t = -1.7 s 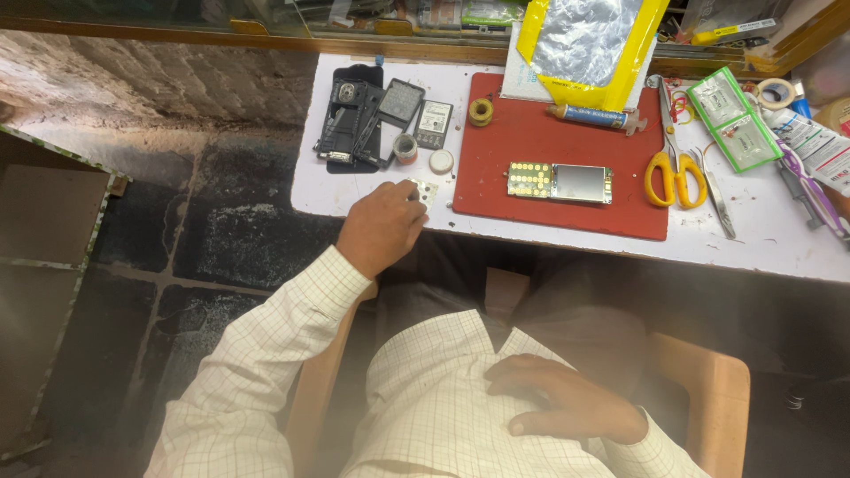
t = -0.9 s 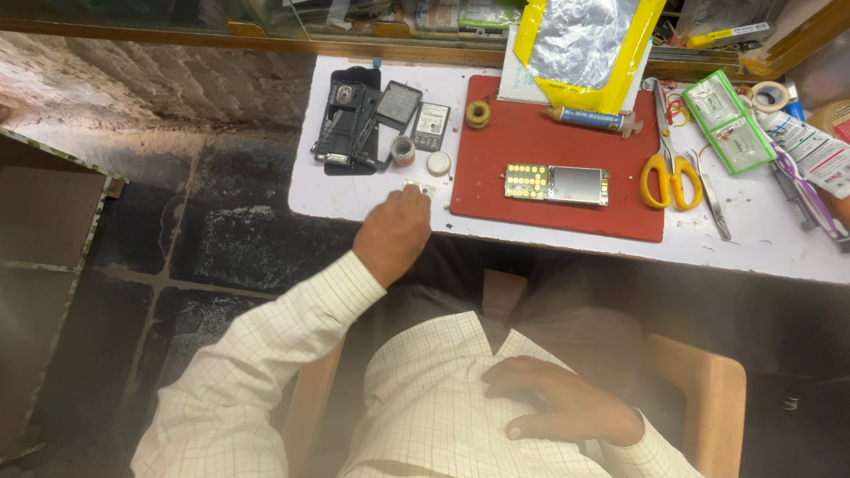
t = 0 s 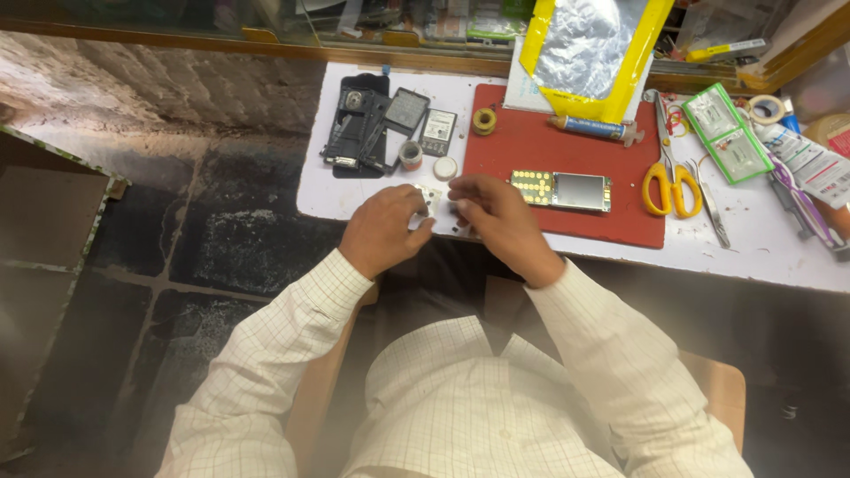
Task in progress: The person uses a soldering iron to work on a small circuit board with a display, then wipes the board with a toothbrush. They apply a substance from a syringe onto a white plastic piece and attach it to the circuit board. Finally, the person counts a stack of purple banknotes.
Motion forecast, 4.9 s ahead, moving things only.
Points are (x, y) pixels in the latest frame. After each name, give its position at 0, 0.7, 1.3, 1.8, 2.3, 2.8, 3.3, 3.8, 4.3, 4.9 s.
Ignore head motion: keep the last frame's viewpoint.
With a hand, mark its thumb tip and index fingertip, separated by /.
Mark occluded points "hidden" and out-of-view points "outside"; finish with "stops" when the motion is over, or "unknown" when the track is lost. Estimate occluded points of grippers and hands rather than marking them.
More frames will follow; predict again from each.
white keypad membrane sheet: (429, 203) (427, 197) (423, 204) (411, 183) (503, 218) (525, 194) stops
phone circuit board with display: (560, 191) (560, 191) (559, 190) (561, 153) stops
grey precision screwdriver: (786, 204) (786, 204) (786, 204) (786, 204) (786, 204) (786, 204) (793, 202) (799, 200) (805, 198) (797, 188)
left hand: (428, 218)/(420, 212) (426, 206)/(431, 181) (424, 199)/(424, 194) (399, 206)/(398, 192) (486, 217)/(485, 208) (512, 199)/(514, 188) (509, 212)/(513, 192) (499, 200)/(510, 186) (494, 198)/(500, 185) (708, 194)/(718, 145)
right hand: (464, 205)/(454, 190) (444, 190)/(443, 171) (554, 215)/(556, 165) (563, 181)/(567, 131) (527, 210)/(527, 183) (534, 202)/(542, 191) (790, 195)/(797, 186) (772, 220)/(788, 212) (808, 207)/(816, 197) (814, 185)/(814, 178)

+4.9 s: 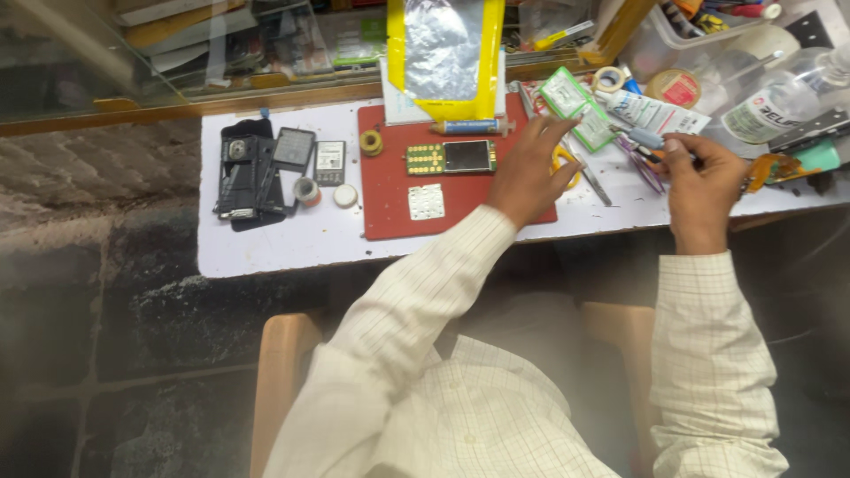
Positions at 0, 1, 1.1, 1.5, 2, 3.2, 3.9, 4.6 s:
grey precision screwdriver: (651, 141) (626, 203) (577, 228) (528, 228) (460, 196) (470, 194) (471, 194) (488, 199)
left hand: (584, 163)/(579, 118) (563, 184)/(577, 181) (535, 219)/(547, 213) (436, 236)/(431, 221) (418, 226)/(418, 203) stops
right hand: (665, 134)/(664, 128) (651, 207)/(649, 207) (600, 235)/(602, 227) (493, 230)/(489, 219) (441, 201)/(448, 187) (454, 198)/(460, 185) (453, 198)/(459, 185) (468, 200)/(475, 188)

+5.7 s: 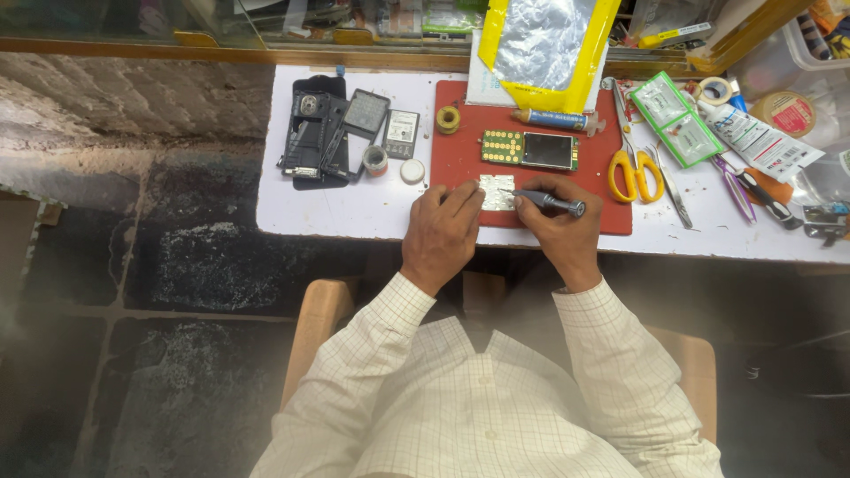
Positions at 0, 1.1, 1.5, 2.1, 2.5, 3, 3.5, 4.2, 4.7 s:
grey precision screwdriver: (546, 200) (538, 204) (532, 211) (539, 218) (549, 220) (545, 214) (561, 216) (614, 201) hidden
left hand: (475, 216)/(481, 192) (482, 209)/(477, 187) (477, 211)/(478, 187) (476, 211)/(478, 187) (475, 211)/(478, 187) (476, 211)/(477, 187) (475, 211)/(478, 187) (489, 217)/(479, 191) (494, 208)/(494, 184)
right hand: (518, 199)/(527, 187) (512, 205)/(519, 192) (505, 210)/(514, 196) (514, 215)/(521, 202) (520, 219)/(527, 207) (522, 212)/(530, 200) (532, 214)/(540, 200) (583, 195)/(582, 201) (673, 162)/(698, 175)

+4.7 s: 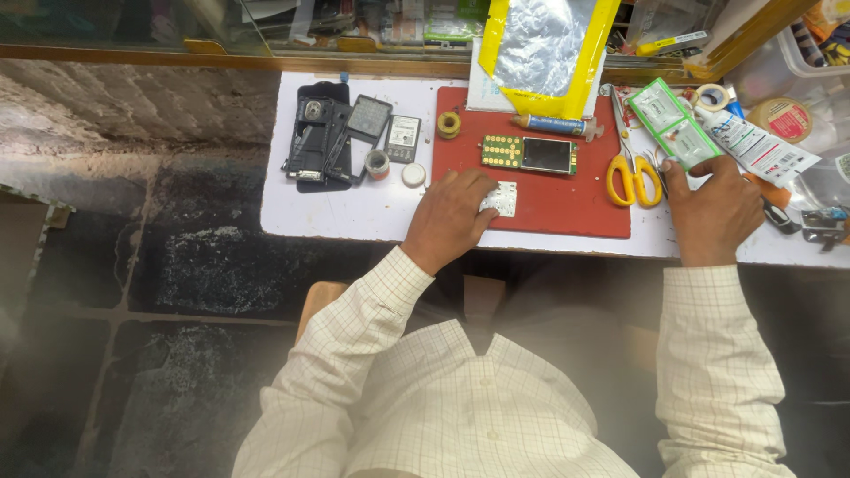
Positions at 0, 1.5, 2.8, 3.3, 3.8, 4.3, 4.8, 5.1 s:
white keypad membrane sheet: (499, 199) (581, 197) (586, 201) (579, 208) (585, 175) (533, 166) (522, 167) (526, 167)
phone circuit board with display: (529, 155) (523, 158) (512, 149) (511, 141) (515, 135) (518, 137) (522, 137) (525, 137)
left hand: (494, 212)/(494, 188) (510, 178)/(510, 138) (514, 168)/(514, 133) (514, 162)/(517, 122) (517, 149)/(521, 107) (515, 141)/(538, 101) (520, 157)/(545, 107) (524, 156)/(542, 108)
right hand: (671, 167)/(697, 180) (576, 212)/(592, 175) (584, 210)/(599, 212) (575, 207)/(591, 217) (587, 178)/(594, 171) (544, 156)/(556, 139) (541, 154)/(549, 147) (543, 154)/(553, 149)

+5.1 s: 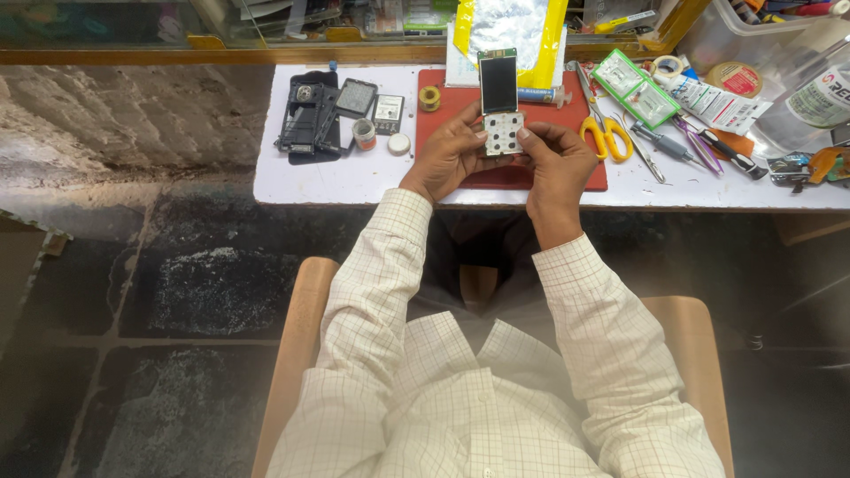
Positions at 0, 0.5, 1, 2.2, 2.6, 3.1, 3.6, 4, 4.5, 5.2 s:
white keypad membrane sheet: (503, 134) (502, 136) (500, 137) (496, 154) (496, 154) (496, 154) (495, 155) (496, 155) (495, 156) (497, 162)
phone circuit board with display: (501, 106) (500, 107) (498, 108) (494, 126) (494, 127) (494, 126) (493, 127) (493, 127) (493, 128) (497, 134)
left hand: (499, 118)/(513, 78) (499, 120)/(514, 80) (497, 119)/(512, 83) (483, 149)/(499, 121) (482, 148)/(500, 121) (482, 147)/(500, 121) (482, 150)/(499, 123) stops
right hand: (518, 121)/(527, 117) (517, 122)/(526, 119) (513, 125)/(521, 119) (509, 157)/(515, 150) (510, 157)/(519, 151) (509, 158)/(521, 152) (508, 159)/(518, 152) stops

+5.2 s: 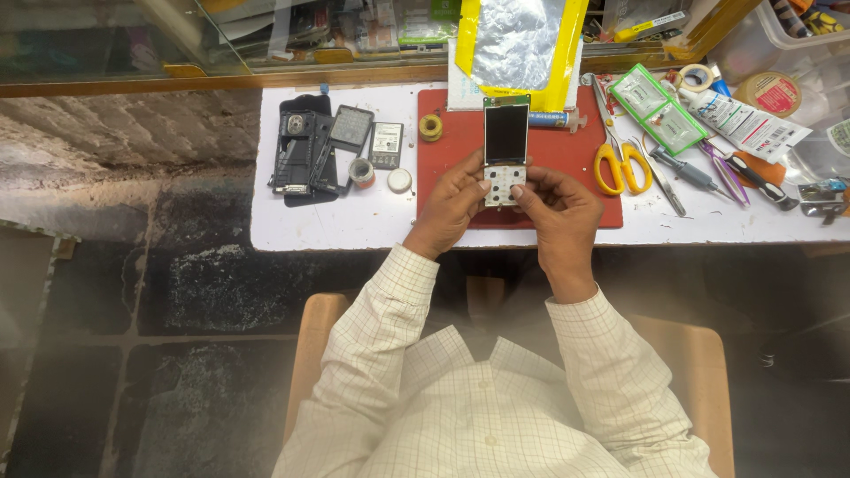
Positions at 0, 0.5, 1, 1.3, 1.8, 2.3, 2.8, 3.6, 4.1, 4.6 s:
left hand: (491, 181)/(507, 146) (504, 178)/(506, 138) (503, 178)/(505, 139) (503, 179)/(508, 144) (504, 180)/(509, 144) (500, 179)/(504, 144) (495, 176)/(498, 174) (488, 183)/(493, 184) (483, 184)/(491, 184) (490, 178)/(492, 177)
right hand: (516, 189)/(524, 171) (519, 192)/(524, 173) (522, 189)/(523, 177) (537, 172)/(532, 170) (527, 170)/(524, 170) (519, 184)/(517, 177) (519, 184)/(518, 177) (533, 175)/(523, 168) (533, 180)/(524, 172) (525, 183)/(518, 177)

